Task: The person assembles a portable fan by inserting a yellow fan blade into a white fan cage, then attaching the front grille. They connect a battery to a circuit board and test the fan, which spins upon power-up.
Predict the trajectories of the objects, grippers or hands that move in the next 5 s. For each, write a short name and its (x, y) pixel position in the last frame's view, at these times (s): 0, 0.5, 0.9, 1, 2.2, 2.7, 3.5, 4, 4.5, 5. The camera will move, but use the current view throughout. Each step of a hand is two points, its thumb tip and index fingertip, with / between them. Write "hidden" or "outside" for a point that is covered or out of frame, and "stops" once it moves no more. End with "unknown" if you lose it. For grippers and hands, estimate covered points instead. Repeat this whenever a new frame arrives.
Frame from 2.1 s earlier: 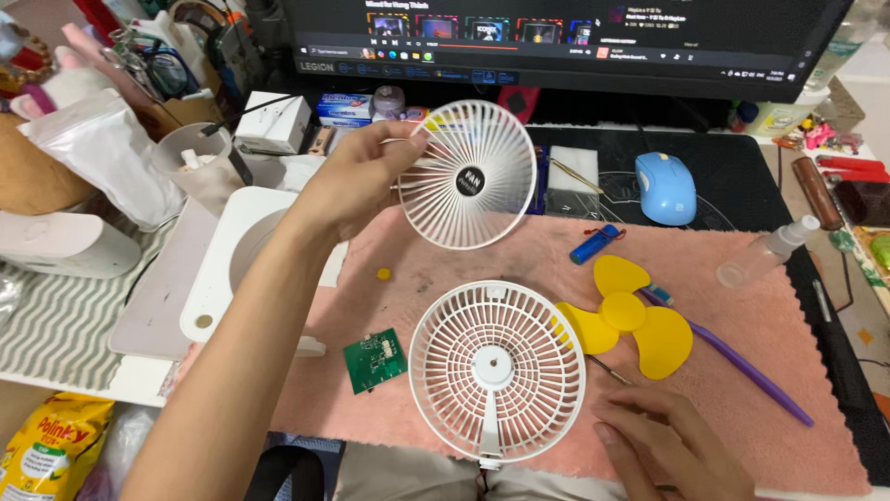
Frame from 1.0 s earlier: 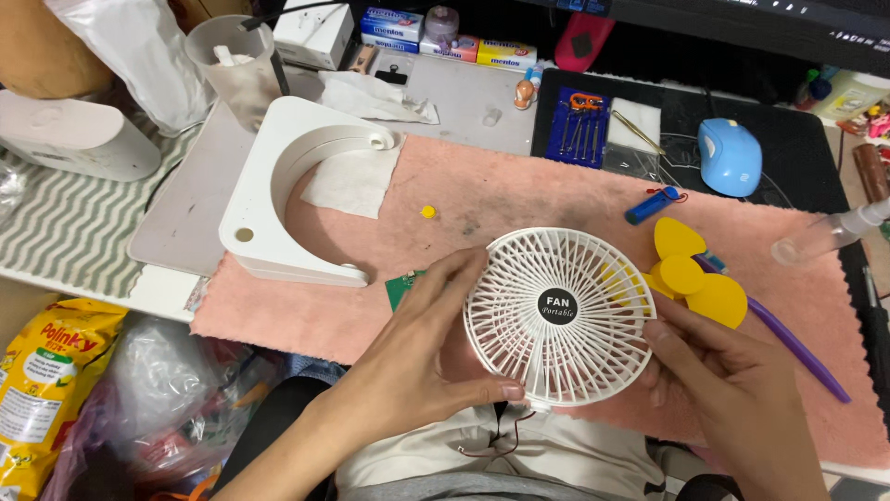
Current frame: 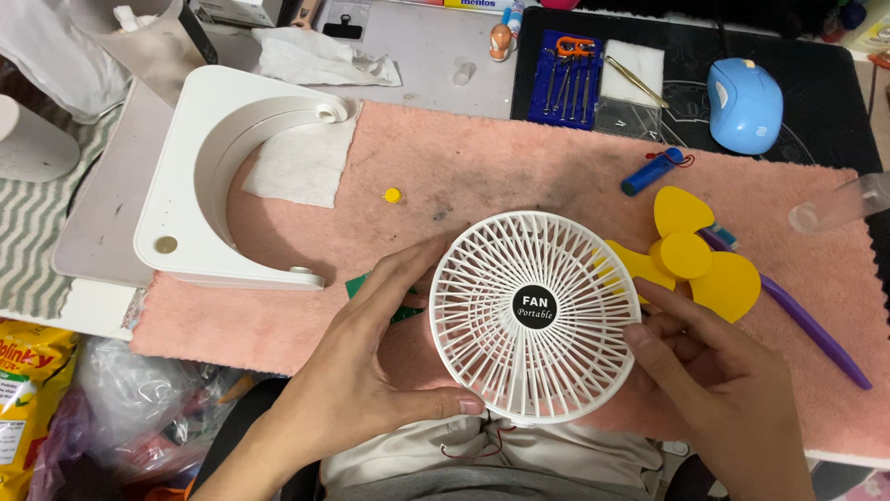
white front fan grille with black label: (534, 315) (534, 316) (534, 318) (533, 320) (565, 329) (533, 355) (520, 423) (529, 430) (483, 382) (485, 379)
white rear fan cage with motor: (531, 319) (530, 316) (530, 317) (531, 318) (558, 311) (528, 338) (508, 385) (514, 400) (472, 369) (472, 377)
left hand: (483, 410)/(455, 242) (477, 402)/(437, 244) (476, 408)/(426, 250) (480, 409)/(464, 283) (473, 400)/(487, 297) (467, 383)/(489, 333) (384, 301)/(509, 322) (388, 372)/(507, 340) (331, 362)/(475, 322) (354, 390)/(453, 330)
right hand: (634, 336)/(636, 288) (638, 338)/(631, 287) (637, 344)/(638, 281) (638, 346)/(631, 292) (669, 358)/(670, 293) (645, 384)/(649, 288) (614, 449)/(498, 410) (594, 441)/(471, 386) (587, 441)/(585, 396) (581, 383)/(580, 376)

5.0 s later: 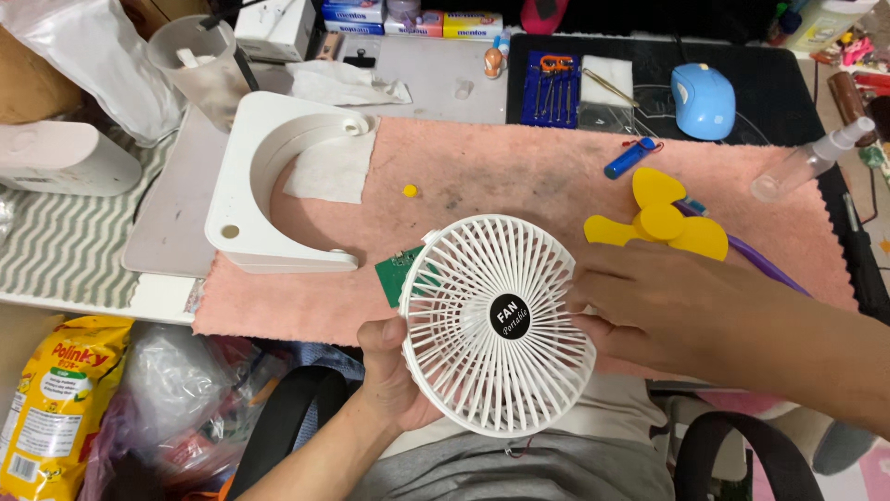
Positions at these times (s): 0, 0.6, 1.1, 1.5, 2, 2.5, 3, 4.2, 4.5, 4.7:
white front fan grille with black label: (505, 321) (507, 318) (518, 283) (526, 287) (530, 276) (551, 283) (562, 282) (799, 216) (566, 136) (504, 148)
white rear fan cage with motor: (494, 326) (500, 325) (511, 301) (519, 309) (524, 277) (534, 281) (539, 279) (520, 292) (546, 297) (539, 297)
left hand: (402, 326)/(476, 283) (404, 295)/(492, 277) (436, 286)/(519, 279) (471, 332)/(520, 295) (480, 370)/(489, 318) (521, 370)/(506, 282) (503, 369)/(495, 267) (454, 299)/(476, 275) (518, 340)/(498, 292) (547, 363)/(484, 268)
right hand: (584, 323)/(583, 319) (599, 332)/(612, 329) (611, 319)/(615, 309) (609, 354)/(580, 328) (605, 273)/(575, 192) (593, 241)/(591, 219) (592, 213)/(608, 205) (870, 191)/(846, 156) (645, 121)/(629, 105) (570, 127)/(558, 111)

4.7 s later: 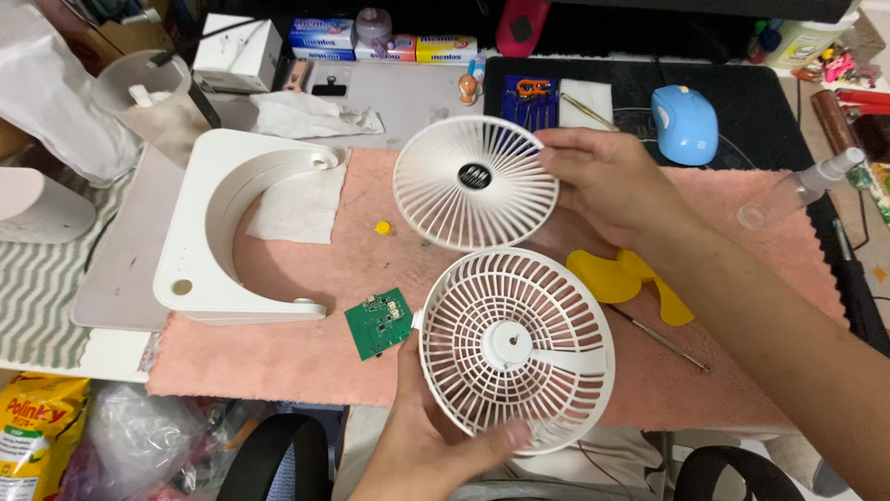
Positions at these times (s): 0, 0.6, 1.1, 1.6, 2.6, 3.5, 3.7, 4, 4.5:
white front fan grille with black label: (476, 181) (464, 204) stops
white rear fan cage with motor: (513, 348) (510, 343) (511, 350) (511, 350) (506, 351) (519, 337) (533, 332) (535, 331) (515, 312)
yellow three-blade fan propeller: (631, 270) (631, 270) (645, 253) (677, 229) (498, 337) (523, 324) (540, 304) (613, 268) (597, 270)
left hand: (520, 431)/(455, 316) (558, 400)/(453, 252) (436, 487)/(407, 341) (474, 460)/(411, 320) (492, 404)/(488, 334) (472, 413)/(468, 348) (484, 394)/(484, 318) (488, 385)/(478, 325) (460, 356)/(465, 299)
right hand: (543, 160)/(531, 141) (622, 251)/(619, 172) (662, 303)/(646, 229) (686, 268)/(699, 199) (518, 367)/(511, 324) (545, 358)/(530, 276) (560, 332)/(545, 275) (647, 280)/(569, 231) (617, 300)/(606, 320)

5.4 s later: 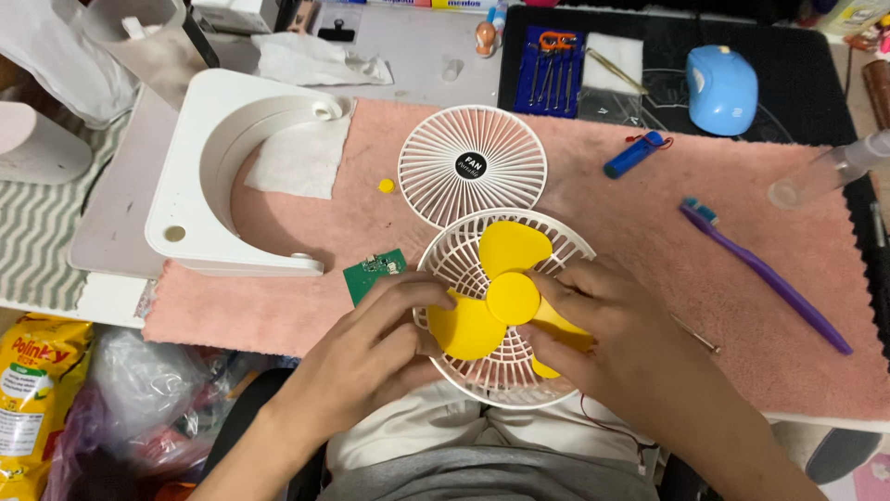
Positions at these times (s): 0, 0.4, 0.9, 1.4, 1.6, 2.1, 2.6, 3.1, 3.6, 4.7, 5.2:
left hand: (449, 368)/(405, 352) (489, 317)/(501, 314) (508, 329)/(522, 328) (514, 342)/(524, 315) (461, 333)/(486, 280) (485, 432)/(464, 264) (486, 428)/(460, 262) (490, 302)/(432, 204) (510, 313)/(475, 247) (504, 452)/(441, 240) (509, 436)/(429, 242)
right hand: (526, 336)/(522, 281) (525, 348)/(526, 306) (519, 343)/(526, 298) (526, 353)/(532, 285) (613, 319)/(588, 280) (633, 320)/(600, 261) (636, 315)/(625, 372) (542, 306)/(597, 199) (516, 309)/(537, 240) (623, 320)/(599, 272) (647, 310)/(610, 335)

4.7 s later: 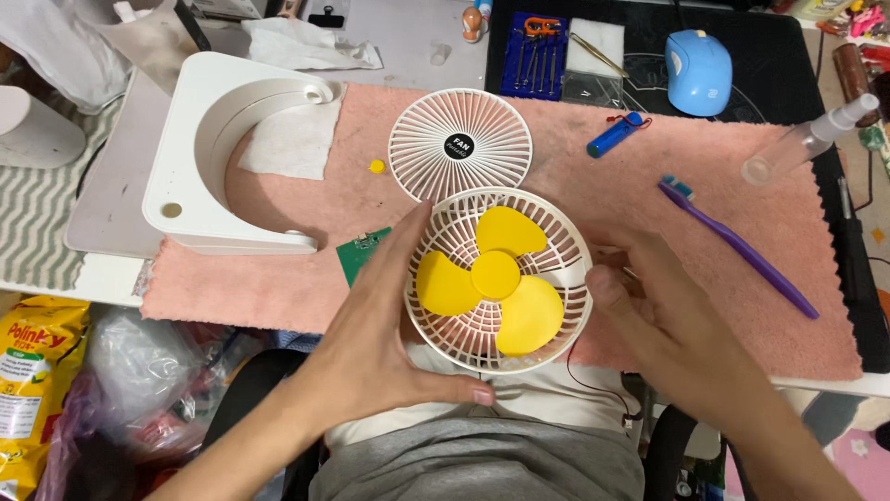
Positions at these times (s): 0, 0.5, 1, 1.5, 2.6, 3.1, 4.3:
left hand: (484, 402)/(423, 205) (489, 388)/(412, 208) (496, 398)/(451, 220) (482, 273)/(477, 225) (483, 272)/(432, 181) (503, 389)/(428, 242) (502, 380)/(492, 279)
right hand: (595, 278)/(575, 237) (617, 268)/(585, 296) (595, 283)/(595, 258) (508, 273)/(519, 212) (523, 279)/(547, 195) (615, 243)/(578, 267) (521, 296)/(508, 272)

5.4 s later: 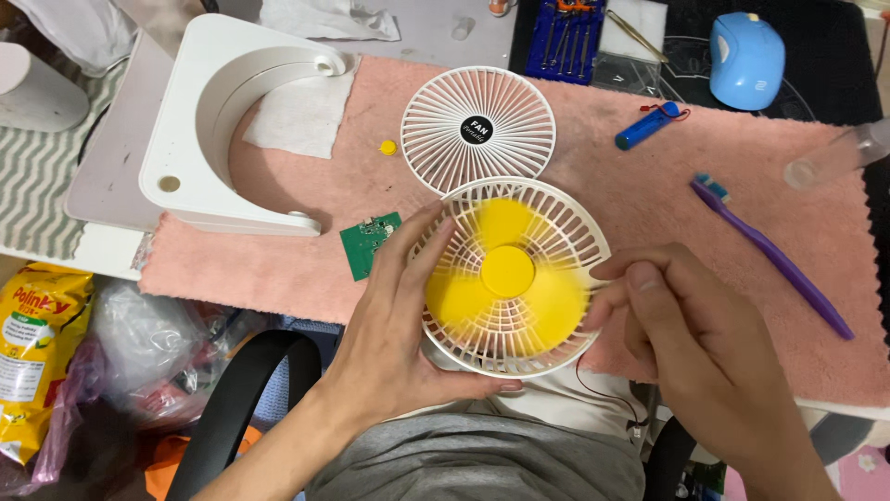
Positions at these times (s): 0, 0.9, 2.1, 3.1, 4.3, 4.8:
white rear fan cage with motor: (510, 276) (509, 277) (505, 290) (520, 297) (531, 298) (523, 312)
yellow three-blade fan propeller: (508, 271) (508, 273) (516, 287) (525, 292) (530, 299) (517, 316)
left hand: (513, 392)/(451, 224) (513, 390)/(466, 235) (513, 406)/(442, 241) (507, 400)/(417, 223) (516, 434)/(387, 187) (491, 322)/(451, 213)
right hand: (643, 270)/(602, 278) (609, 285)/(575, 289) (515, 316)/(498, 273) (573, 262)/(585, 218) (551, 301)/(564, 203) (539, 314)/(548, 222)

